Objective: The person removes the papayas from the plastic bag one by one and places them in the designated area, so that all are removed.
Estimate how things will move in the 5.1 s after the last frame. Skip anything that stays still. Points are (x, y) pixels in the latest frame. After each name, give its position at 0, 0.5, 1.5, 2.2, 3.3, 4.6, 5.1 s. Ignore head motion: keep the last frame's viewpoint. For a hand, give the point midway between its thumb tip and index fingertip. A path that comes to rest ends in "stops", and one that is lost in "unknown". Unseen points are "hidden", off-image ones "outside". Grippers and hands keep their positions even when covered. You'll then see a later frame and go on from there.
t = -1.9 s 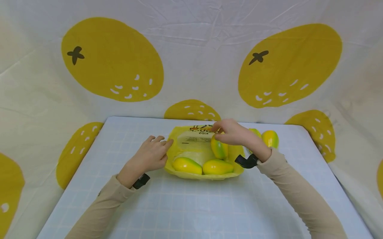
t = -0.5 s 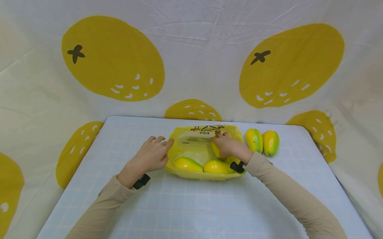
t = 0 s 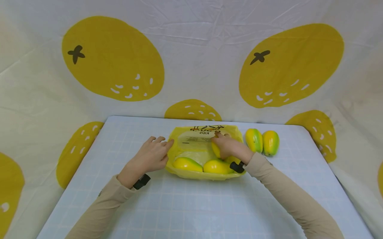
yellow-green papaya: (217, 148) (217, 147) (221, 146) (225, 144) (236, 140) (279, 129) (291, 127)
right hand: (217, 147) (217, 147) (220, 146) (224, 147) (243, 142) (288, 133) (298, 130)

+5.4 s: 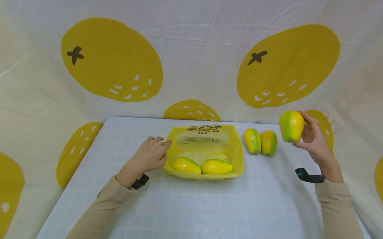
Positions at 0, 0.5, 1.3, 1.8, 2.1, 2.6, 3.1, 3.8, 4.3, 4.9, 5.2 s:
yellow-green papaya: (291, 126) (293, 132) (289, 142) (286, 143) stops
right hand: (299, 128) (299, 133) (293, 141) (289, 144) (289, 144) (288, 145) (288, 144) (287, 139) (283, 135) (270, 129) (263, 128)

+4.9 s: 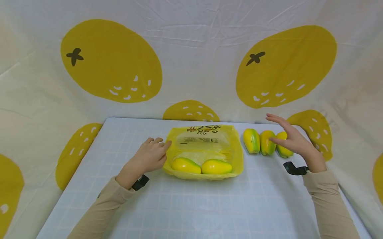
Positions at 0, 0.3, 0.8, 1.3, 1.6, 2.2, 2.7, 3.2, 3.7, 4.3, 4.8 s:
yellow-green papaya: (216, 167) (216, 167) (216, 167) (216, 167) (216, 167) (216, 167) (216, 167) (215, 169) (215, 169) (213, 166) (212, 157)
right hand: (269, 129) (261, 128) (249, 128) (231, 134) (219, 137) (207, 158) (211, 169) (211, 171) (212, 170) (210, 166) (211, 157)

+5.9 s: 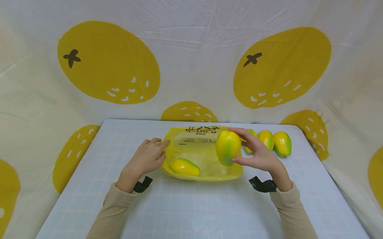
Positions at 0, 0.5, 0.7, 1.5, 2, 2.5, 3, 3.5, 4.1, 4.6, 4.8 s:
yellow-green papaya: (228, 147) (252, 147) (257, 150) (263, 161) (262, 168) (261, 167) stops
right hand: (232, 146) (258, 143) (265, 147) (268, 155) (263, 161) (261, 161) (259, 160) stops

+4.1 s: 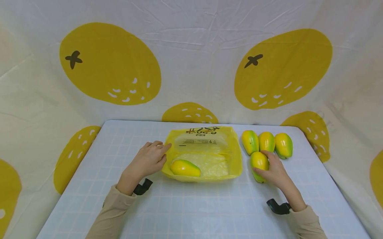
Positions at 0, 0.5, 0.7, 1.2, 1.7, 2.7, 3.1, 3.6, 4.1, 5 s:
right hand: (259, 161) (259, 161) (258, 161) (258, 160) (259, 151) (227, 131) (200, 135) (182, 161) (186, 171) (184, 172)

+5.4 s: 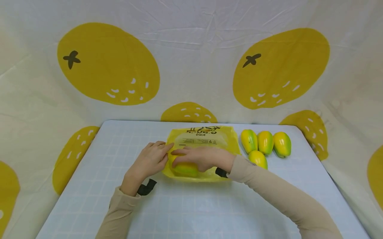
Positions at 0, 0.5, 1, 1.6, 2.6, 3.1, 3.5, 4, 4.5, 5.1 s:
yellow-green papaya: (186, 168) (188, 157) (197, 154) (221, 151) (277, 147) (284, 150) (280, 160) (278, 166) stops
right hand: (186, 166) (190, 159) (199, 163) (226, 161) (285, 154) (291, 157) (285, 163) (283, 168) stops

